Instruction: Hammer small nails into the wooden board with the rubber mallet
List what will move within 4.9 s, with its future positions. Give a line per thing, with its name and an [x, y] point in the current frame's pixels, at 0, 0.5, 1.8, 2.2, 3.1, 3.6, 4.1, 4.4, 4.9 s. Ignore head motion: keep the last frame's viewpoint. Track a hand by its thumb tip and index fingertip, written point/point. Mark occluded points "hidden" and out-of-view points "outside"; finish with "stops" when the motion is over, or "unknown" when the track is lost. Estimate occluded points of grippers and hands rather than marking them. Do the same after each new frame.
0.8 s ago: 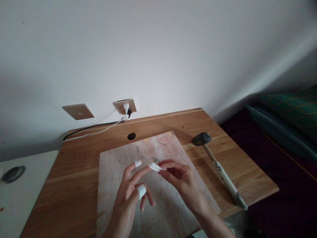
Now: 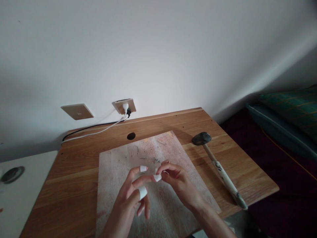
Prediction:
left hand: [142, 183]/[145, 171] [154, 192]/[150, 176] [145, 186]/[145, 174] [151, 185]/[145, 174] [148, 180]/[140, 174] [135, 156]/[134, 156] [131, 150]/[132, 148] [137, 151]/[140, 150] [144, 149]/[149, 146]
right hand: [159, 174]/[158, 176] [157, 174]/[157, 163] [156, 180]/[153, 167] [153, 189]/[151, 182] [152, 186]/[147, 169] [169, 159]/[163, 157] [137, 147]/[137, 150] [148, 145]/[144, 146] [160, 145]/[156, 147]

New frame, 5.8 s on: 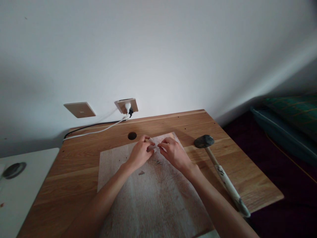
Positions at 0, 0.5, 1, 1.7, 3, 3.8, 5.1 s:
rubber mallet with wooden handle: [215, 163] [215, 163] [215, 163] [185, 166] [178, 165] [178, 165] [194, 168]
left hand: [151, 150]/[155, 147] [153, 150]/[157, 147] [156, 149]/[159, 148] [154, 149]/[159, 147] [154, 149]/[158, 147] [154, 150]/[159, 138] [150, 152]/[155, 143]
right hand: [161, 148]/[157, 149] [161, 148]/[157, 147] [211, 162]/[216, 154] [188, 178]/[187, 174] [181, 177]/[180, 173] [181, 177]/[179, 173] [195, 179]/[194, 178]

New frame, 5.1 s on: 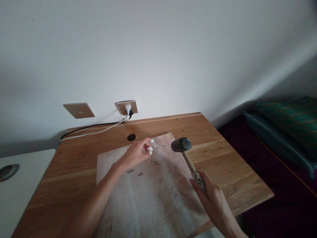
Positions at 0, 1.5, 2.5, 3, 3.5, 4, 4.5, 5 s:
rubber mallet with wooden handle: [192, 168] [191, 171] [190, 170] [190, 170] [189, 170] [172, 163] [171, 166] [169, 168]
small metal nail: [156, 162] [152, 158] [151, 150] [153, 150] [151, 148] [150, 149] hidden hidden
left hand: [149, 153]/[154, 144] [148, 159]/[151, 159] [148, 151]/[153, 151] [150, 152]/[154, 151] [149, 151]/[153, 146] [146, 152]/[153, 143] [146, 153]/[153, 140] [145, 153]/[151, 139]
right hand: [193, 179]/[192, 178] [192, 181]/[190, 178] [193, 181]/[191, 177] [193, 181]/[190, 178] [191, 181]/[189, 177] [174, 174]/[172, 167] [172, 176]/[171, 169] [172, 179]/[170, 171]

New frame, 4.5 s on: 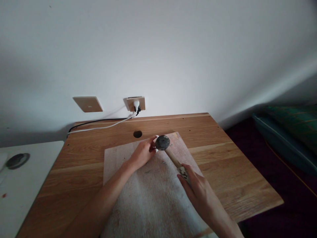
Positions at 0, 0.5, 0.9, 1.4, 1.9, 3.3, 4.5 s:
rubber mallet with wooden handle: [178, 165] [177, 166] [177, 166] [178, 167] [177, 167] [195, 174] [195, 175]
left hand: [152, 150]/[160, 138] [152, 150]/[158, 137] [152, 150]/[158, 137] [152, 150]/[159, 137] [152, 150]/[159, 137] [143, 163]/[147, 166] [147, 151]/[152, 149]
right hand: [180, 175]/[178, 168] [180, 178]/[178, 170] [180, 177]/[178, 169] [181, 178]/[178, 170] [180, 178]/[177, 171] [198, 185]/[194, 180] [198, 185]/[194, 180]

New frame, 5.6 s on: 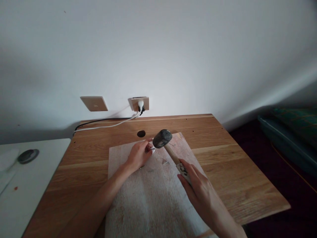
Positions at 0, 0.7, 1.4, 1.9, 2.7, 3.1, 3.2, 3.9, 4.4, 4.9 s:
rubber mallet with wooden handle: [177, 161] [174, 164] [174, 164] [174, 166] [173, 166] [185, 166] [188, 167] [191, 170] stops
small metal nail: hidden hidden hidden hidden hidden hidden hidden [140, 155] [146, 150] [146, 149]
left hand: [149, 151]/[154, 143] [148, 151]/[153, 141] [148, 152]/[154, 140] [148, 151]/[153, 141] [148, 151]/[154, 141] [140, 161]/[146, 150] [136, 169]/[142, 162] [135, 158]/[141, 156] [142, 152]/[148, 150] [137, 156]/[147, 156]
right hand: [181, 175]/[178, 162] [179, 178]/[176, 165] [180, 176]/[176, 164] [181, 179]/[175, 166] [181, 179]/[175, 167] [189, 181]/[187, 167] [192, 181]/[190, 168] [195, 184]/[193, 170] stops

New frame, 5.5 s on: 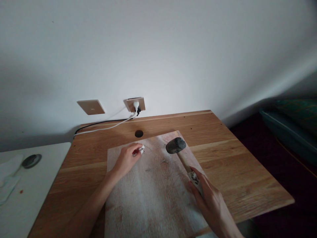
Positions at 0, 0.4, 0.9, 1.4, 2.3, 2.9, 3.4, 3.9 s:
rubber mallet with wooden handle: [188, 169] [188, 169] [188, 169] [187, 170] [165, 165] [163, 167] [163, 167] [174, 165]
left hand: [138, 152]/[143, 149] [140, 152]/[144, 150] [140, 152]/[144, 150] [141, 153]/[145, 151] [140, 153]/[144, 144] [139, 153]/[143, 141] [140, 154]/[143, 142] [143, 166]/[147, 160]
right hand: [192, 183]/[189, 169] [192, 183]/[189, 169] [192, 184]/[189, 169] [192, 183]/[189, 170] [170, 177]/[165, 164] [169, 179]/[164, 166] [169, 178]/[163, 166] [178, 177]/[174, 163]

